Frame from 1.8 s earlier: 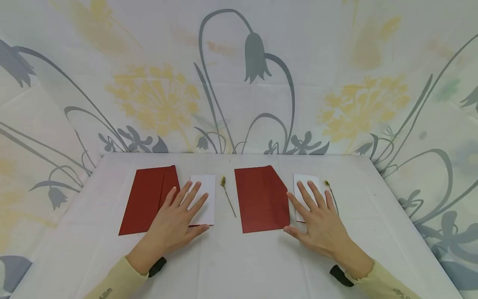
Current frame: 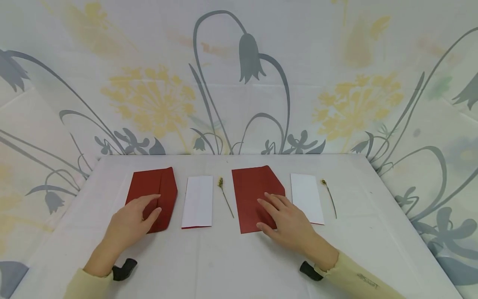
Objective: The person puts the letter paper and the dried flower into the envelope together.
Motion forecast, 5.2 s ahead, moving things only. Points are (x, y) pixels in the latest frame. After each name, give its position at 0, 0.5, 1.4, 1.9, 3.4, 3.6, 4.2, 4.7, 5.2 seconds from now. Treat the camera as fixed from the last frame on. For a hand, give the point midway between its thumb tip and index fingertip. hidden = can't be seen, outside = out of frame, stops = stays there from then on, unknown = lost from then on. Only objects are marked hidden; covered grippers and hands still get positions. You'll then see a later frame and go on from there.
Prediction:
left hand: (162, 203) (155, 205) (161, 211) (161, 211) (162, 208) (163, 208) (161, 207) (165, 213) (166, 215)
right hand: (260, 212) (243, 211) (202, 218) (174, 226) unknown

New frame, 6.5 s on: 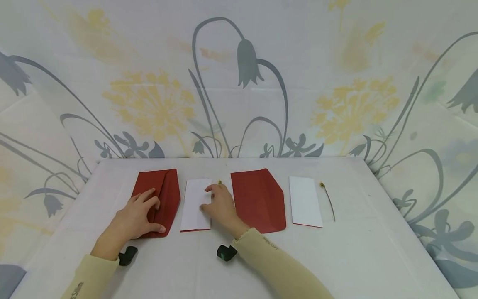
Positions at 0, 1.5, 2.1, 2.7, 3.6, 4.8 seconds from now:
folded white letter paper: (196, 204) (196, 204) (199, 206) (200, 203) (188, 189) (174, 198)
right hand: (206, 199) (207, 201) (212, 199) (214, 196) (203, 185) (187, 193)

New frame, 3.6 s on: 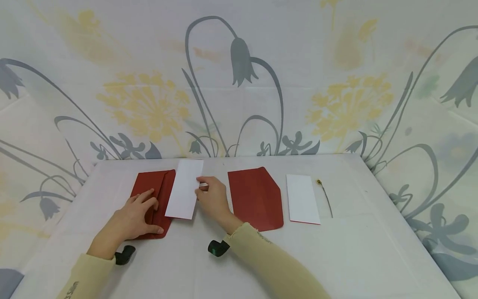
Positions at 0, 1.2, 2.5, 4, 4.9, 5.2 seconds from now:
folded white letter paper: (184, 189) (171, 198) (170, 199) (162, 201) (157, 200) (157, 201)
right hand: (200, 184) (184, 194) (184, 194) (174, 199) (167, 198) (168, 198)

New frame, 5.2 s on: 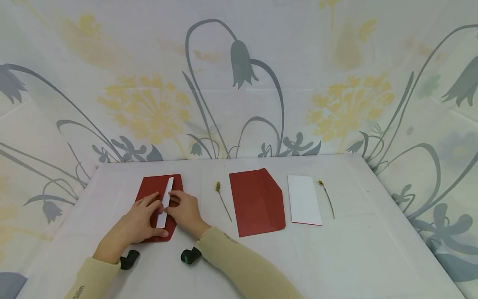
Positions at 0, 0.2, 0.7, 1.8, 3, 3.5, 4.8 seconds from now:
right hand: (169, 200) (170, 200) (168, 203) (167, 198) (169, 193) (180, 191) (221, 196)

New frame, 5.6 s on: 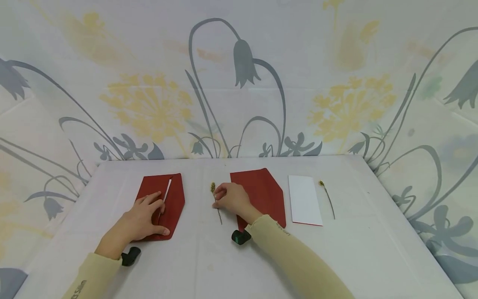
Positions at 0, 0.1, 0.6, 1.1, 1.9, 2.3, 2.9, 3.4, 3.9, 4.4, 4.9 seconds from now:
dried flower with stem: (217, 203) (216, 202) (215, 201) (214, 202) (211, 191) (199, 203) (184, 204) (178, 205) (178, 205) (178, 203) (173, 202)
right hand: (216, 199) (217, 199) (217, 200) (217, 199) (212, 192) (198, 201) (184, 203) (181, 205) (179, 205) (179, 202) (172, 196)

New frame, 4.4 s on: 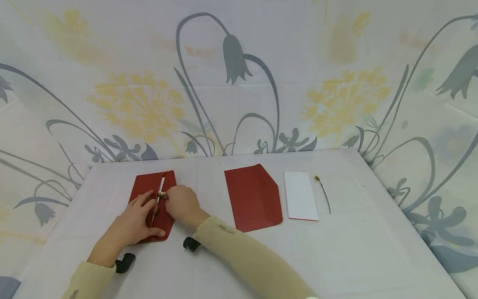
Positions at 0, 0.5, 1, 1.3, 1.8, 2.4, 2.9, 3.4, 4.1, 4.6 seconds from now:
dried flower with stem: (173, 203) (168, 202) (168, 205) (164, 204) (162, 204) (158, 206) hidden hidden hidden hidden
right hand: (174, 203) (166, 196) (168, 197) (168, 208) (169, 211) (161, 208) (161, 203) (166, 201) (168, 200) (183, 193)

